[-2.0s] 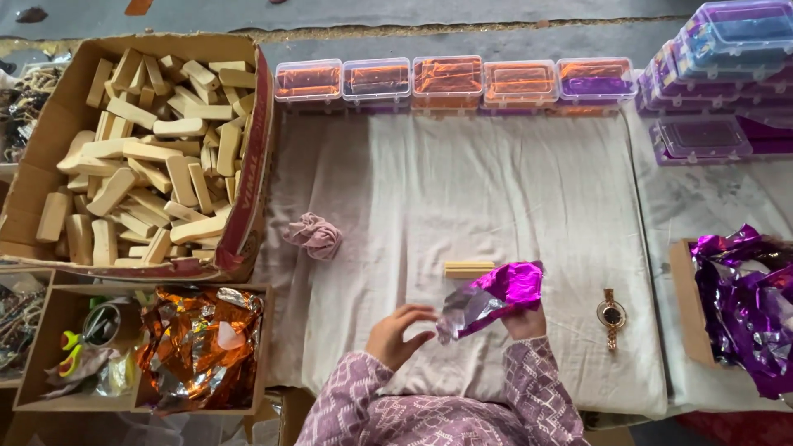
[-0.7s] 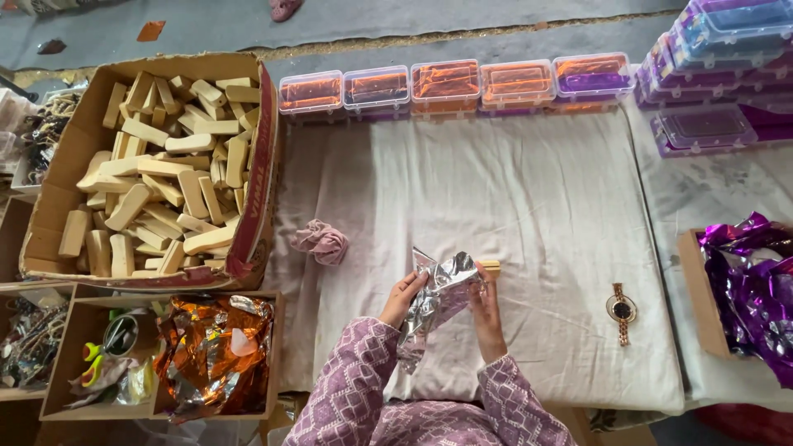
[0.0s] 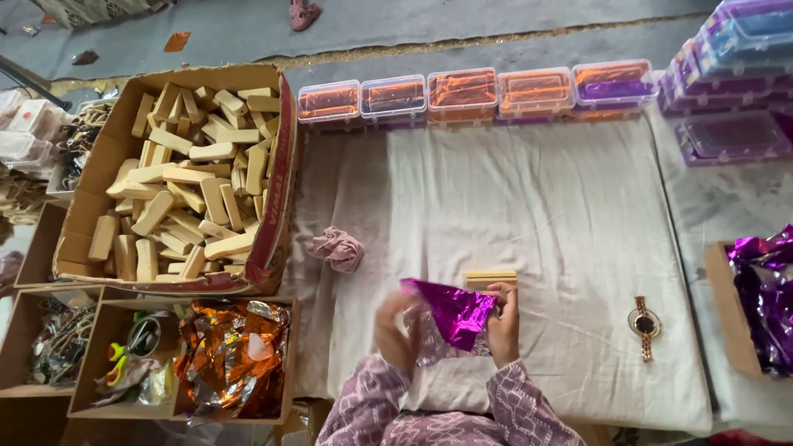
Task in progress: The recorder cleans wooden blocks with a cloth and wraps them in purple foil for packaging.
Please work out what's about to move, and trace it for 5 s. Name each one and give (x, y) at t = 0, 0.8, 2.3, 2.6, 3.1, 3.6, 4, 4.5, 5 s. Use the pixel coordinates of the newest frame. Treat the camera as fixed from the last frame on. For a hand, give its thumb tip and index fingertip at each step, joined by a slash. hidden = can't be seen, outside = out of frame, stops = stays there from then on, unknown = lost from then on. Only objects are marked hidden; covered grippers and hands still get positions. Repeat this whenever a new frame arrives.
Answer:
purple foil sheet: (451, 315) (465, 312) (398, 246) (457, 263) (453, 266) (460, 269) (460, 265) (466, 259) (470, 258)
small stack of wooden blocks: (491, 279) (491, 279) (479, 317) (512, 334) (493, 295) (478, 300) (473, 294) (452, 285) (457, 279)
left hand: (422, 310)/(403, 298) (443, 320)/(445, 310) (414, 275)/(421, 248) (478, 292)/(477, 267) (459, 292)/(457, 284) (454, 267)/(456, 266) (446, 300)/(445, 274) (453, 299)/(446, 271) (452, 288)/(442, 277)
right hand: (480, 299)/(489, 287) (491, 298)/(487, 283) (490, 335)/(491, 316) (513, 353)/(512, 327) (490, 314)/(488, 287) (488, 315)/(482, 294) (481, 309)/(477, 287) (460, 297)/(465, 277) (475, 294)/(481, 270)

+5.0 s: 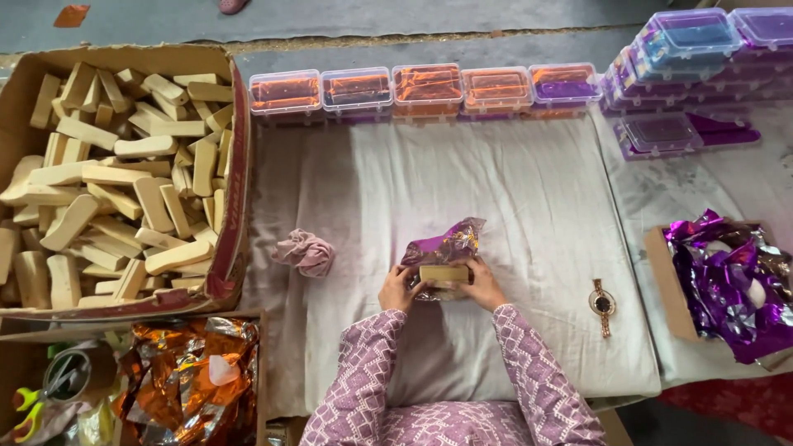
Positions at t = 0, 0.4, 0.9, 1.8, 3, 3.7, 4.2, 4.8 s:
purple foil sheet: (444, 251) (444, 264) (446, 269) (451, 269) (448, 264) (447, 258) (447, 264) (444, 259)
left hand: (427, 283)/(416, 272) (424, 278)/(414, 267) (418, 277)/(411, 268) (442, 299)/(439, 270) (439, 270)/(435, 264) (431, 277)/(433, 280) (444, 272)/(441, 264) (441, 272)/(431, 269)
right hand: (450, 287)/(454, 262) (460, 281)/(463, 259) (459, 282)/(461, 266) (458, 279)/(460, 266) (457, 278)/(456, 266) (456, 263)/(464, 254) (456, 282)/(458, 267) (458, 278)/(454, 255)

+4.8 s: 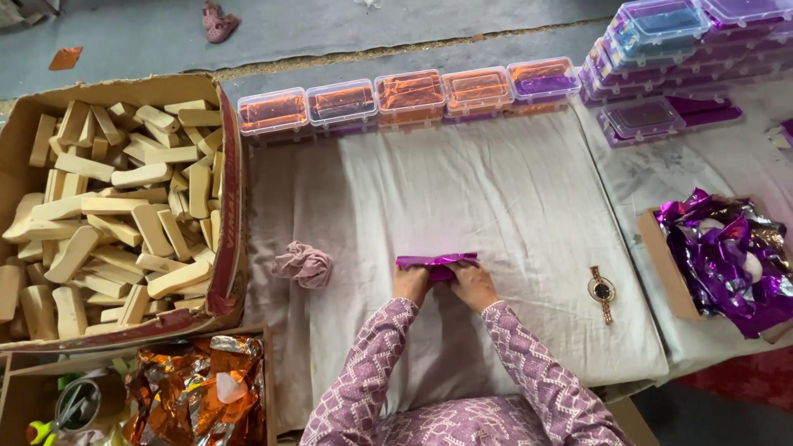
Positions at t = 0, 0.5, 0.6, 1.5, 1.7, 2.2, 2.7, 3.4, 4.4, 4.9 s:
left hand: (435, 279)/(425, 277) (431, 290)/(434, 267) (430, 294)/(433, 267) (432, 281)/(438, 262) (436, 285)/(439, 262) (438, 289)/(436, 266) (435, 296)/(431, 264) (428, 290)/(428, 267) (435, 280)/(413, 246) (435, 281)/(426, 268)

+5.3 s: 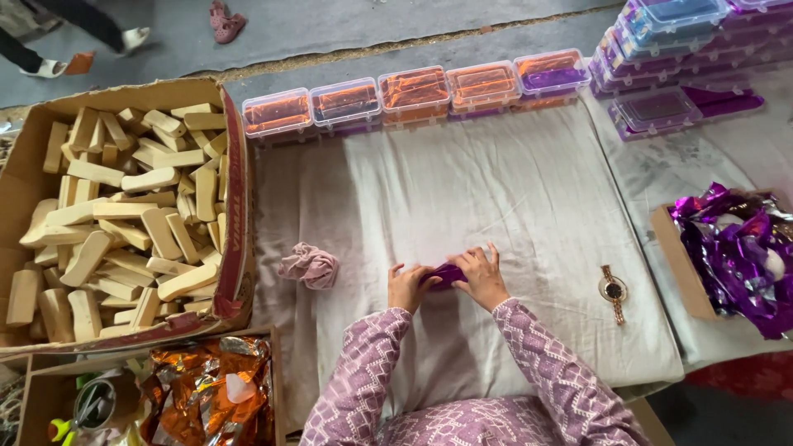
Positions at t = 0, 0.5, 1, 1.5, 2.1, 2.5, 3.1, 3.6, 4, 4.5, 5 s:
purple foil sheet: (445, 274) (445, 275) (441, 276) (442, 274) (451, 277) (448, 278) (446, 285) (443, 300) (445, 298) (442, 291) (379, 225)
left hand: (440, 278)/(433, 271) (440, 276)/(434, 270) (437, 279)/(430, 267) (443, 281)/(438, 258) (443, 278)/(441, 272) (444, 279)/(442, 271) (445, 283)/(443, 276) (447, 292)/(444, 285) (450, 308)/(445, 282) (434, 310)/(431, 281) (383, 243)/(368, 229)
right hand: (454, 285)/(450, 257) (457, 278)/(452, 258) (458, 276)/(453, 265) (456, 274)/(454, 267) (460, 279)/(460, 263) (457, 279)/(457, 263) (453, 291)/(448, 273) (461, 305)/(449, 281) (451, 309)/(449, 281) (450, 300)/(456, 267) (480, 287)/(493, 264)

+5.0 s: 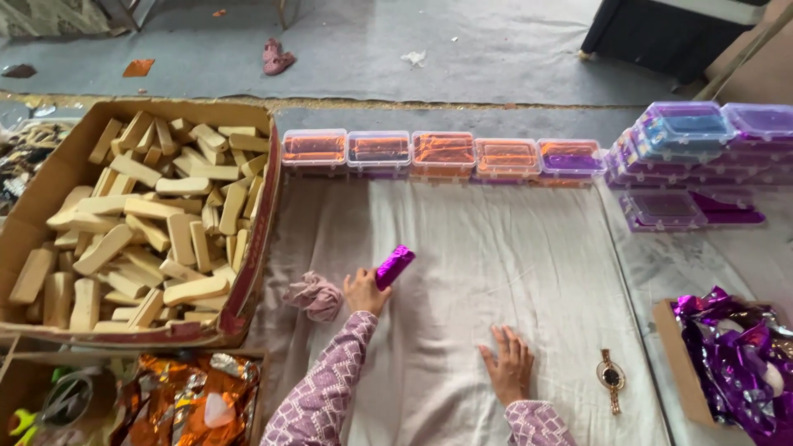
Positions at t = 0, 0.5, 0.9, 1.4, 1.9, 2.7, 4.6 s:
purple foil sheet: (392, 269) (381, 267) (375, 267) (371, 266) (365, 270) stops
crumpled pink cloth: (313, 295) (313, 295) (313, 295) (313, 295) (317, 308) (441, 366) (471, 342)
left hand: (390, 287)/(378, 271) (381, 285)/(364, 269) (377, 283)/(360, 277) (364, 274)/(352, 266) (321, 320)/(314, 291) (435, 367)/(433, 344) unknown
right hand: (480, 348)/(495, 327) (480, 349)/(495, 328) (479, 351)/(494, 329) (479, 349)/(494, 329) (480, 352)/(495, 331) (458, 353)/(439, 351) (457, 350)/(461, 339)

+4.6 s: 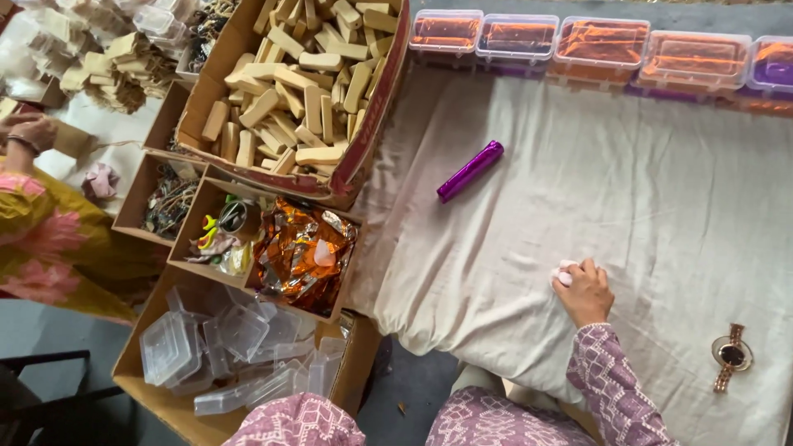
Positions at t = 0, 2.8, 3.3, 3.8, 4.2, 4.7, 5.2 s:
crumpled pink cloth: (567, 274) hidden hidden (594, 289) (582, 287) (577, 284) (575, 278)
small bunch of wooden blocks: hidden hidden (281, 118) (305, 155) (297, 156) (280, 148) (523, 228)

